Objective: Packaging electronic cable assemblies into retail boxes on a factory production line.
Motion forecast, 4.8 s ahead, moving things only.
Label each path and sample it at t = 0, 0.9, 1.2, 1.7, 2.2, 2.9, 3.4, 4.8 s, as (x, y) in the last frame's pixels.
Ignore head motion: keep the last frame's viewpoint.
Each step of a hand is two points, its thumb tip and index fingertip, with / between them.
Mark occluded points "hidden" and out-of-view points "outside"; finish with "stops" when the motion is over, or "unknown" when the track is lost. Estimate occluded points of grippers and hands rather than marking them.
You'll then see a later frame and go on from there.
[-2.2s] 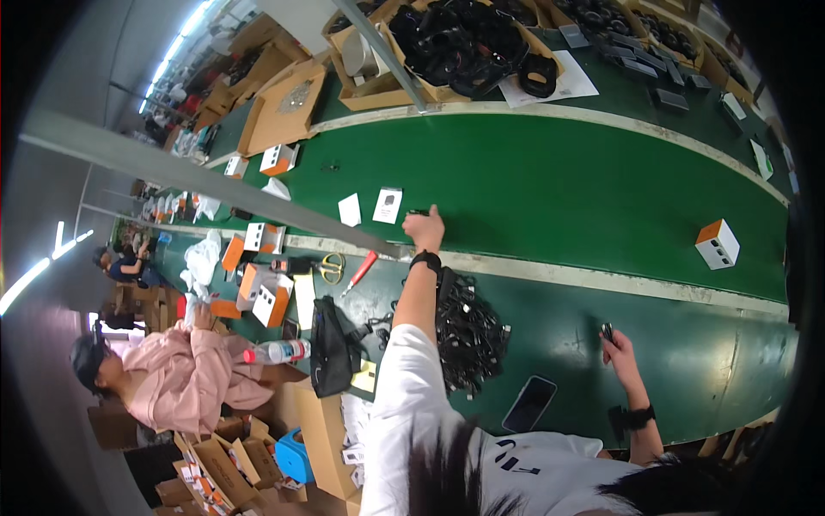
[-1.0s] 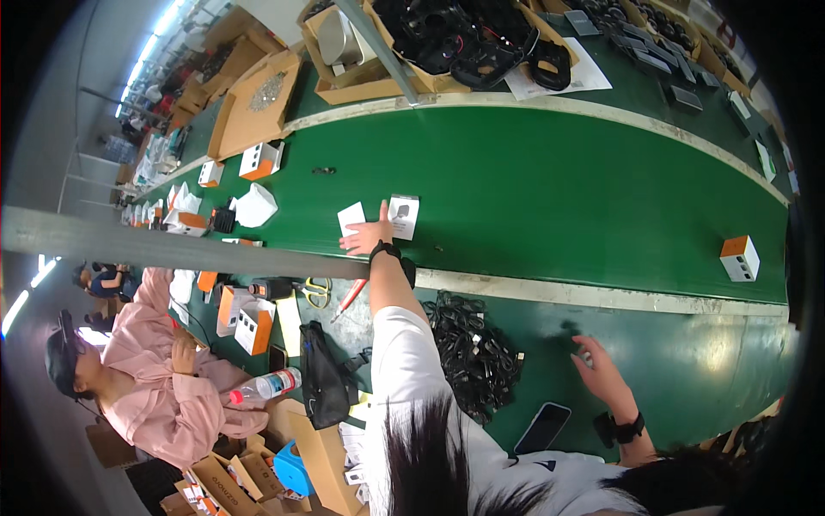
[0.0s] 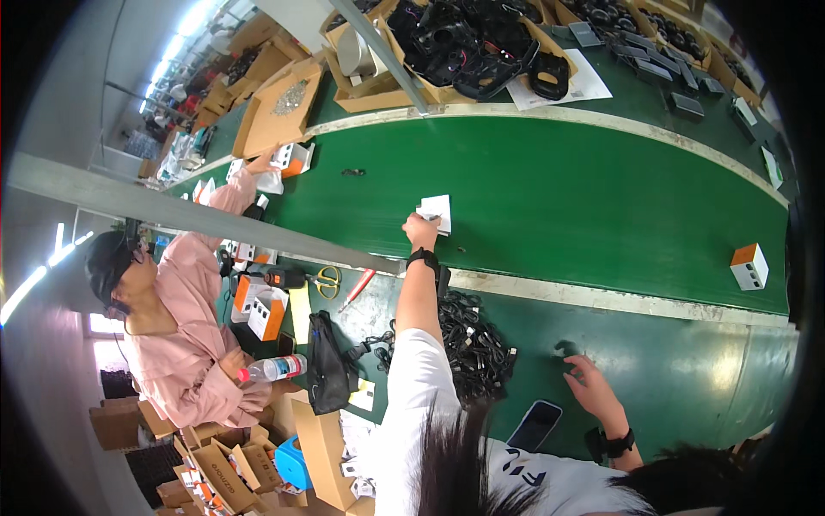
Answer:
bundled black cable: (353, 172) (353, 172) (353, 172) (353, 172) (391, 173) (440, 266) (396, 388) hidden
left hand: (439, 221)/(422, 220) (392, 490)/(390, 490) (411, 484)/(408, 480) (417, 370)/(415, 367) (403, 189)/(395, 174) (433, 268)/(428, 263) (406, 384)/(396, 379) (695, 290)/(681, 300)
right hand: (567, 379)/(568, 363) (588, 431)/(586, 415) (608, 436)/(606, 422) (596, 387)/(594, 374) (584, 369)/(579, 358) (583, 368)/(577, 361) (580, 357)/(575, 350) (642, 342)/(648, 323)

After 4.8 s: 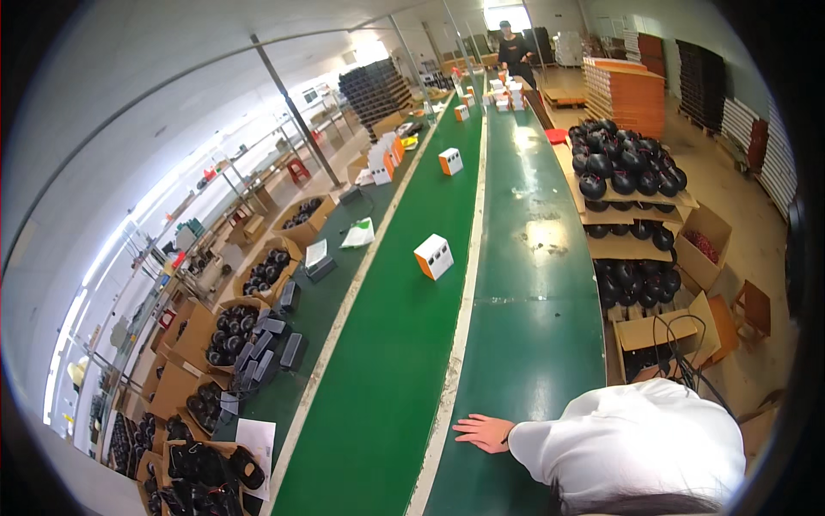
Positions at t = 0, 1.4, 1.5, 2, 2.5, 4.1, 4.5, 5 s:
left hand: (434, 381)/(446, 391) outside outside outside outside outside outside unknown
right hand: (475, 441)/(456, 438) (476, 424)/(460, 423) (478, 419)/(460, 419) (476, 417)/(458, 417) unknown

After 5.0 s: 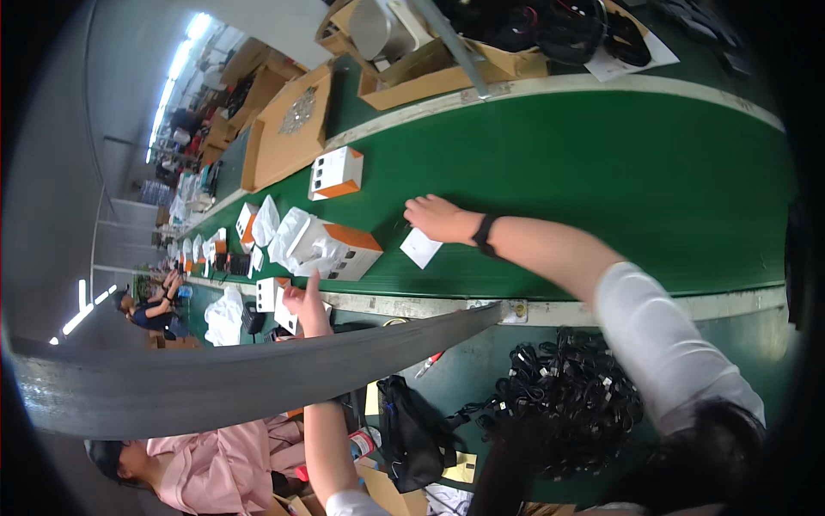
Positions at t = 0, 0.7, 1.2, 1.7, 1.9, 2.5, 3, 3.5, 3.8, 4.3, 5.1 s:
small white leaflet: (420, 246) (420, 246) (440, 242) (562, 439) outside hidden hidden hidden hidden hidden hidden
orange and white retail box: (338, 250) (353, 288) (369, 380) (357, 478) outside (635, 503) (746, 423) hidden hidden (761, 406) (759, 408)
bundled black cable: hidden hidden (435, 234) (550, 298) (616, 340) (742, 435) hidden hidden (758, 415) hidden hidden
left hand: (315, 275)/(295, 283) (322, 316)/(319, 317) (325, 389)/(326, 384) (318, 467)/(318, 460) outside/(300, 509) (568, 495)/(568, 489) (731, 420)/(726, 417) (749, 433)/(746, 429) unknown
right hand: (421, 224)/(417, 221) (474, 265)/(470, 250) (444, 254)/(441, 234) (552, 334)/(548, 315) (504, 505)/(498, 490) (738, 448)/(744, 429) unknown

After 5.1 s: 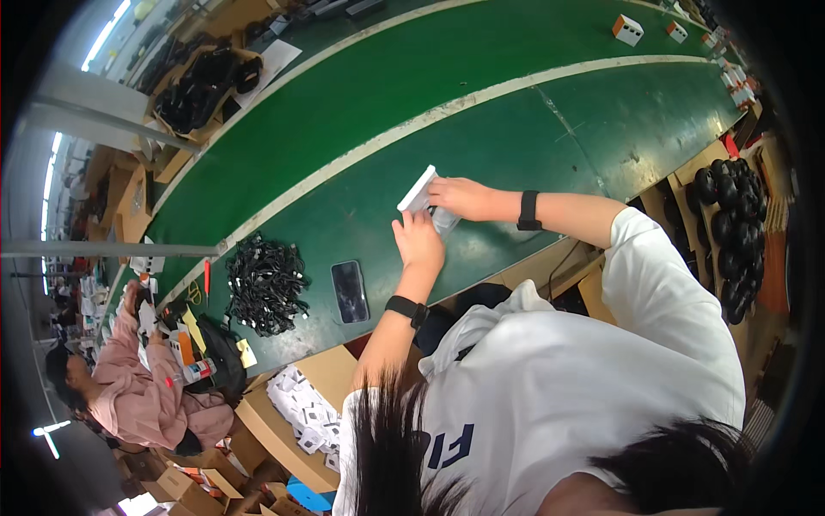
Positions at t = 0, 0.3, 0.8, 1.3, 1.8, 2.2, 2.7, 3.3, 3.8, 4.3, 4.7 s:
left hand: (429, 231)/(424, 214) (437, 228)/(430, 211) (437, 227)/(431, 204) (440, 227)/(431, 199) (437, 223)/(428, 198) (443, 221)/(432, 192) (443, 222)/(432, 195) (446, 210)/(434, 187) (448, 212)/(435, 191) (428, 220)/(413, 213) (432, 217)/(401, 207)
right hand: (446, 205)/(440, 202) (448, 209)/(445, 205) (454, 205)/(443, 202) (451, 198)/(443, 194) (453, 191)/(446, 191) (452, 195)/(446, 195) (461, 187)/(459, 183) (460, 187)/(457, 185) (460, 191)/(455, 185) (452, 208)/(448, 185) (453, 206)/(448, 166)

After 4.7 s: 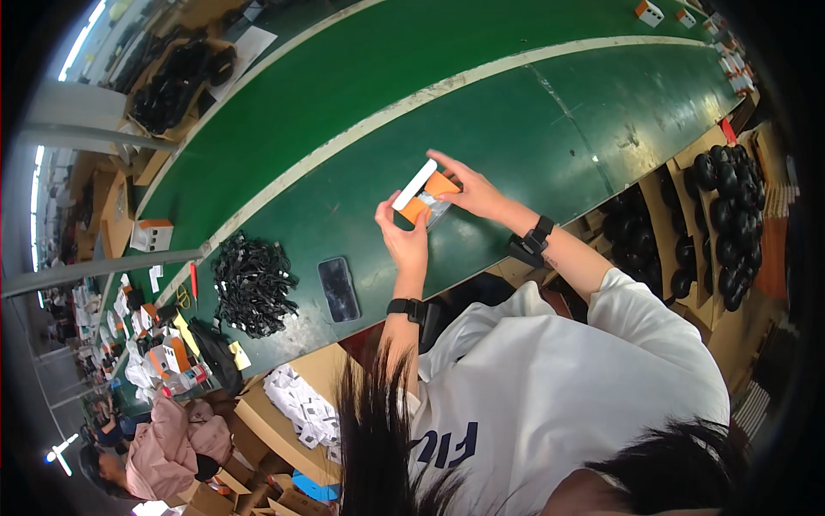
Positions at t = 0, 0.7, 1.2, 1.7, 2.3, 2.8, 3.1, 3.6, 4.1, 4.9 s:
orange and white retail box: (425, 195) (429, 195) (435, 199) (422, 200) (420, 186) (407, 30) (454, 18) stops
pair of white leaflets: (155, 276) (155, 276) (155, 276) (155, 276) (155, 276) (155, 276) (155, 276) (136, 236) (130, 233) (143, 240)
left hand: (421, 209)/(388, 200) (437, 230)/(436, 206) (442, 227)/(438, 205) (429, 230)/(425, 208) (423, 236)/(418, 215) (200, 302)/(201, 300) (179, 278)/(176, 282) (185, 260)/(175, 277) (179, 243)/(181, 246) (200, 245)/(182, 243)
right hand: (444, 197)/(438, 154) (455, 204)/(442, 190) (459, 209)/(449, 193) (446, 217)/(438, 201) (449, 200)/(424, 163) (423, 26)/(421, 11) (467, 28)/(462, 15) (467, 111)/(452, 94) (473, 123)/(461, 108) (453, 137)/(441, 124)

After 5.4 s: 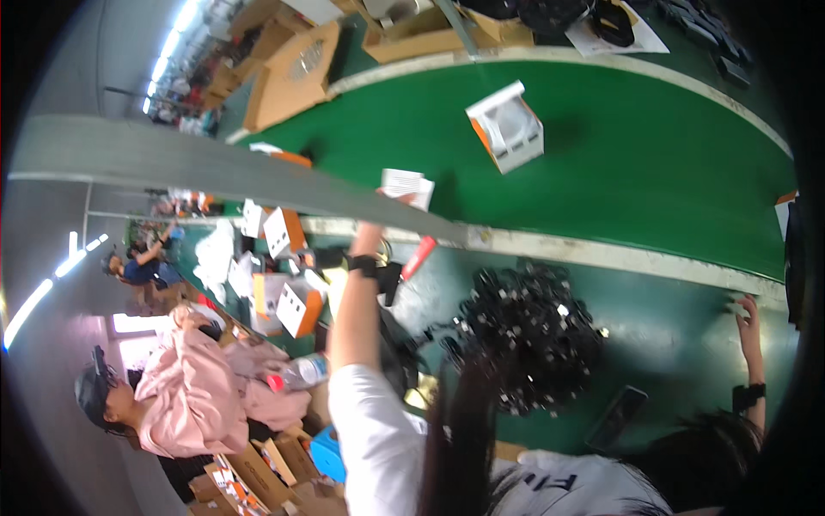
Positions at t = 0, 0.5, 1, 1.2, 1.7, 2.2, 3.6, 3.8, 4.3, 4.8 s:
orange and white retail box: (507, 129) (507, 129) (507, 129) (507, 129) (565, 130) (634, 186) (731, 224) (729, 225) (737, 226) (750, 237)
pair of white leaflets: (407, 190) (412, 464) hidden hidden hidden hidden hidden hidden hidden hidden
bundled black cable: hidden (597, 309) (585, 302) (589, 306) (597, 308) (686, 266) (710, 208) (709, 213) (713, 218) (730, 228)
left hand: (403, 200)/(390, 188) (390, 463)/(368, 454) (419, 403)/(418, 397) (506, 324)/(503, 313) (538, 125)/(519, 122) (596, 182)/(589, 181) (698, 220)/(692, 218) (696, 224)/(697, 217) (709, 232)/(706, 225) (721, 239)/(721, 222)
right hand: (740, 319)/(741, 303) (597, 324)/(594, 292) (590, 316)/(588, 298) (587, 321)/(590, 305) (601, 318)/(596, 303) (686, 275)/(682, 267) (719, 222)/(710, 214) (718, 230)/(715, 221) (726, 245)/(721, 236) (735, 254)/(740, 245)

